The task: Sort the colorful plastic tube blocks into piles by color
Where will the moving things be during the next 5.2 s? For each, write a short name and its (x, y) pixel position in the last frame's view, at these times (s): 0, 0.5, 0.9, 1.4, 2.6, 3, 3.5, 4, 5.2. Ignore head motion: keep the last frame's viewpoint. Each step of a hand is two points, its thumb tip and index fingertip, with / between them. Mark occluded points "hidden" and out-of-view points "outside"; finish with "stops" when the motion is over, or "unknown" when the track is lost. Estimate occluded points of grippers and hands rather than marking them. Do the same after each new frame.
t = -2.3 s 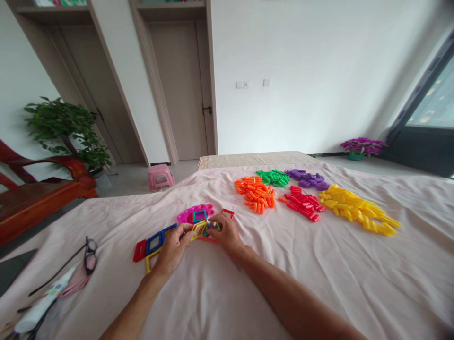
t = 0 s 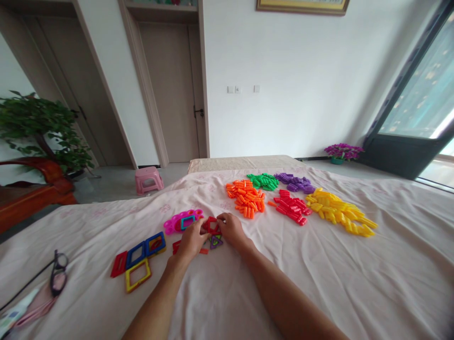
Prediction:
red square magnetic tile: (211, 226) (213, 224) (213, 222) (215, 224) (220, 204) (218, 205) (217, 208) stops
left hand: (209, 234)/(209, 218) (210, 231)/(208, 218) (209, 231)/(208, 219) (208, 232)/(210, 219) (184, 247)/(192, 242) (177, 246)/(186, 242) (180, 248)/(184, 239) (184, 247)/(186, 238) (151, 250)/(155, 243)
right hand: (220, 221)/(216, 220) (221, 220)/(217, 220) (213, 227)/(213, 218) (214, 230)/(216, 221) (223, 212)/(218, 200) (221, 213)/(216, 199) (222, 215)/(213, 202) (220, 221)/(208, 209) (218, 227)/(207, 223)

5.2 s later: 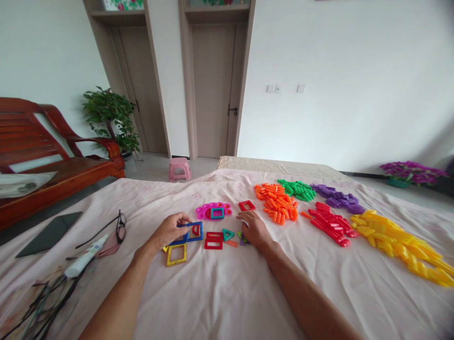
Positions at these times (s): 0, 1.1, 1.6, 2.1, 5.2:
yellow square magnetic tile: (176, 254) (184, 253) (191, 236) hidden hidden
left hand: (188, 229)/(191, 224) (186, 253)/(186, 246) (190, 241)/(192, 235) (204, 216)/(203, 212) unknown
right hand: (247, 225)/(236, 218) (246, 226)/(235, 221) (247, 225)/(236, 221) (228, 229)/(223, 215) (227, 236)/(222, 226)

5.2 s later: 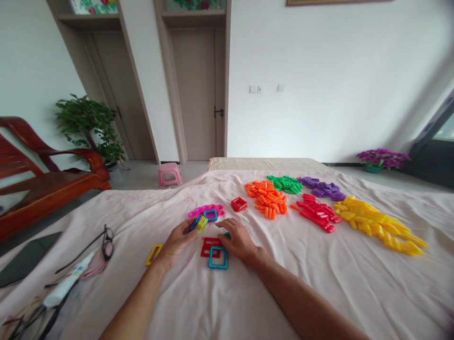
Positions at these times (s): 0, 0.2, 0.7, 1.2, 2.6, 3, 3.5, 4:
yellow square magnetic tile: hidden (208, 230) (210, 229) (211, 226) (231, 222) stops
blue square magnetic tile: hidden (199, 227) (201, 227) (202, 228) (192, 223) (192, 225) (196, 228) (210, 239)
teal and blue square tile: (218, 258) (218, 258) (218, 258) (218, 258) (218, 258) (215, 258) (218, 237) (218, 238)
right hand: (221, 237)/(214, 227) (212, 241)/(212, 216) (219, 230)/(213, 225) (219, 232)/(213, 224) (229, 227)/(229, 211) (214, 274)/(206, 251) (217, 235)/(214, 234) (220, 230)/(207, 220)

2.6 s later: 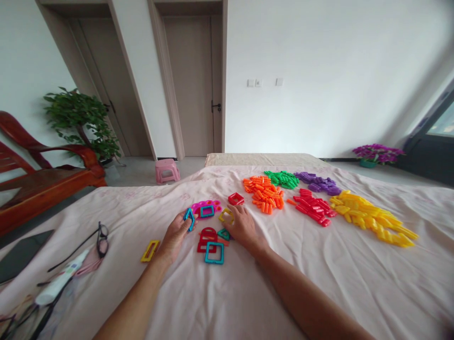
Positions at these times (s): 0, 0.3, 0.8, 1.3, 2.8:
blue square magnetic tile: (189, 219) (188, 221) (192, 224) (207, 235) (199, 225)
teal and blue square tile: (214, 252) (210, 254) (215, 231) (212, 233) (203, 223)
left hand: (190, 218)/(193, 213) (190, 218)/(195, 214) (193, 222)/(200, 215) (208, 229)/(214, 227) (209, 232)/(201, 215)
right hand: (226, 223)/(226, 206) (210, 269)/(203, 246) (214, 231)/(211, 230) (216, 226)/(204, 215) (211, 236)/(206, 212)

